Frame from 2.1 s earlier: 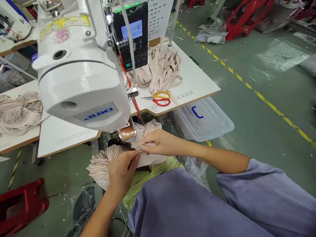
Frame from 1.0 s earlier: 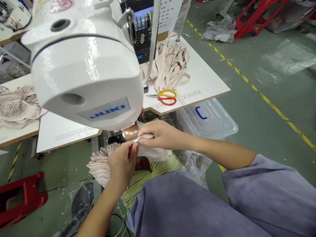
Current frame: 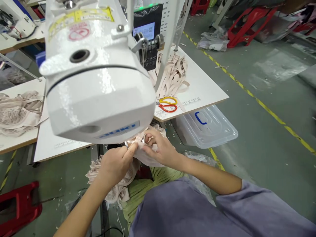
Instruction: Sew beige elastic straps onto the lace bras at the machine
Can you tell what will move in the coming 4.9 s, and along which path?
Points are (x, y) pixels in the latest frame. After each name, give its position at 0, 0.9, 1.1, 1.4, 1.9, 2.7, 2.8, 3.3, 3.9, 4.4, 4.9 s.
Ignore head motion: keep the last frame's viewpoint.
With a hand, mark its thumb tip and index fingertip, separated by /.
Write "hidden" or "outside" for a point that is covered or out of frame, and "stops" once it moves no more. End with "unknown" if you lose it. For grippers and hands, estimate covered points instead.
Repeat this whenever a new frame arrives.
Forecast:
beige lace bra: (146, 153) (150, 147) (151, 146) (151, 146) (144, 147) (133, 174) (136, 173) (143, 171) (156, 166) (148, 171) (146, 172)
red and yellow scissors: (166, 104) (166, 104) (166, 104) (166, 104) (166, 104) (166, 104) (166, 104) (166, 104) (163, 106) (158, 164) (159, 168)
left hand: (126, 151)/(134, 144) (133, 147)/(135, 143) (133, 148)/(134, 142) (131, 148)/(133, 141) (128, 149)/(127, 150) (117, 163)/(118, 164) (124, 160)/(128, 162) (131, 161)/(135, 162) (135, 157)/(138, 163) (135, 157)/(139, 156) (132, 157)/(134, 166)
right hand: (143, 146)/(140, 135) (140, 131)/(131, 127) (141, 131)/(132, 128) (141, 132)/(132, 128) (146, 136)/(144, 132) (124, 159)/(124, 159) (129, 163)/(127, 163) (135, 160)/(131, 156) (169, 106)/(165, 102) (163, 171)/(157, 160) (163, 173)/(158, 162)

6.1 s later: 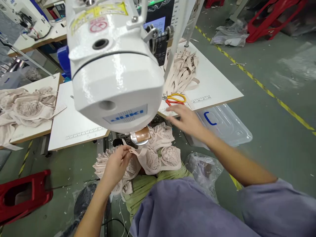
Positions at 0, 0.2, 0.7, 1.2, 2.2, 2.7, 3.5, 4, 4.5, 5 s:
beige lace bra: (156, 159) (152, 164) (156, 147) (154, 139) (156, 139) (157, 140) (185, 152) (177, 172) (161, 173) (162, 174)
beige elastic strap: hidden hidden hidden hidden hidden hidden hidden hidden (171, 118) (157, 148)
left hand: (131, 152)/(133, 150) (143, 157)/(143, 160) (143, 146)/(143, 140) (139, 140)/(139, 134) (135, 142)/(136, 135) (138, 140)/(139, 134) (154, 163)/(152, 154) (167, 151)/(170, 149) (149, 152)/(148, 158) (153, 158)/(151, 159)
right hand: (167, 118)/(165, 114) (159, 176)/(150, 157) (149, 127)/(151, 127) (141, 117)/(140, 117) (146, 117)/(145, 116) (173, 141)/(172, 144) (198, 151)/(201, 157) (164, 82)/(170, 83) (168, 116)/(166, 120) (155, 158)/(151, 160)

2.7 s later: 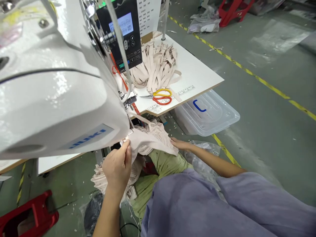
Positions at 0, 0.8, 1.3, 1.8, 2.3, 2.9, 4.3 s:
beige lace bra: (150, 141) (178, 149) (172, 173) (156, 178) (156, 180) (157, 173) (146, 165)
beige elastic strap: hidden hidden hidden (157, 119) (148, 153) (149, 154) (137, 144)
left hand: (127, 148)/(128, 140) (149, 167)/(146, 158) (159, 153)/(163, 149) (141, 158)/(142, 164) (145, 165)/(145, 164) (147, 166)/(145, 173) (132, 154)/(135, 147)
right hand: (167, 138)/(167, 141) (189, 147)/(194, 151) (146, 82)/(152, 81) (153, 118)/(153, 121) (146, 166)/(143, 167) (146, 167)/(145, 169) (124, 123)/(124, 124)

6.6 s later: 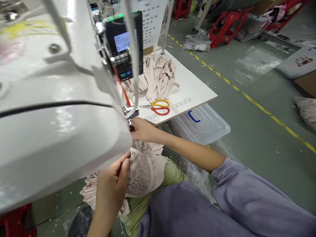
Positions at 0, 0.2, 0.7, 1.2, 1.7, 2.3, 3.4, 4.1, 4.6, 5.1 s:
beige lace bra: (144, 171) (146, 167) (147, 165) (147, 165) (148, 161) (148, 159) (144, 162) (146, 161) (171, 201) (147, 187)
beige elastic strap: (140, 146) hidden hidden hidden hidden hidden hidden hidden (133, 178) (45, 210)
left hand: (127, 160)/(129, 154) (126, 163)/(128, 156) (129, 166)/(131, 159) (128, 168)/(127, 157) (145, 163)/(132, 149) (141, 162)/(131, 149) (121, 159)/(114, 151) (116, 159)/(115, 154) (119, 181)/(122, 193) (1, 210)/outside
right hand: (123, 135)/(126, 133) (123, 133)/(124, 131) (123, 133)/(124, 132) (126, 132)/(126, 133) (127, 133)/(126, 133) (128, 132)/(127, 131) (137, 136)/(135, 133) (136, 144)/(135, 135) (159, 200)/(161, 200) (170, 163)/(169, 164)

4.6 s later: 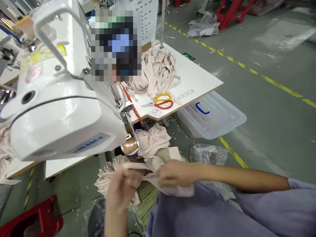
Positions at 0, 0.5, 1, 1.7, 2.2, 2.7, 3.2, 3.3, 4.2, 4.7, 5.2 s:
beige lace bra: (170, 184) (149, 175) (154, 174) (144, 172) (142, 177) (135, 176) (135, 171) (135, 171) (137, 171) (137, 168) (140, 166)
beige elastic strap: (136, 167) (67, 191) (138, 167) (136, 165) (136, 171) (127, 172) (132, 171) (133, 170) (133, 169) (134, 167) (137, 166)
left hand: (122, 167)/(126, 177) (36, 193)/(33, 199) (137, 170)/(138, 173) (141, 167)/(151, 160) (148, 177)/(150, 186) (136, 170)/(139, 170) (141, 170)/(141, 163) (142, 170)/(142, 163) (143, 170)/(145, 171) (144, 169)/(146, 163) (148, 169)/(150, 164)
right hand: (160, 185)/(164, 186) (171, 153)/(171, 155) (142, 166)/(141, 166) (142, 163)/(143, 163) (151, 182)/(148, 175) (147, 170)/(144, 171) (143, 168)/(142, 169) (144, 168)/(143, 168) (147, 168)/(147, 170) (152, 161)/(148, 162) (154, 166)/(150, 163)

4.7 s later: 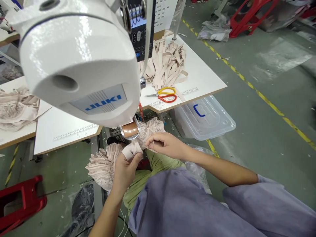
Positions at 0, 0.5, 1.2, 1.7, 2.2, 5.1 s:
beige lace bra: (135, 151) (139, 149) (138, 150) (131, 152) (123, 140) (138, 134)
beige elastic strap: (132, 150) (135, 150) (135, 145) (141, 130) (135, 127) hidden
left hand: (143, 152)/(144, 148) (147, 152)/(148, 149) (143, 145)/(142, 149) (98, 173)/(112, 140) (135, 154)/(130, 135) (134, 140)/(129, 127)
right hand: (150, 147)/(146, 147) (152, 151)/(148, 148) (147, 146)/(147, 147) (135, 144)/(132, 141) (135, 129)/(136, 131) (130, 111)/(125, 107)

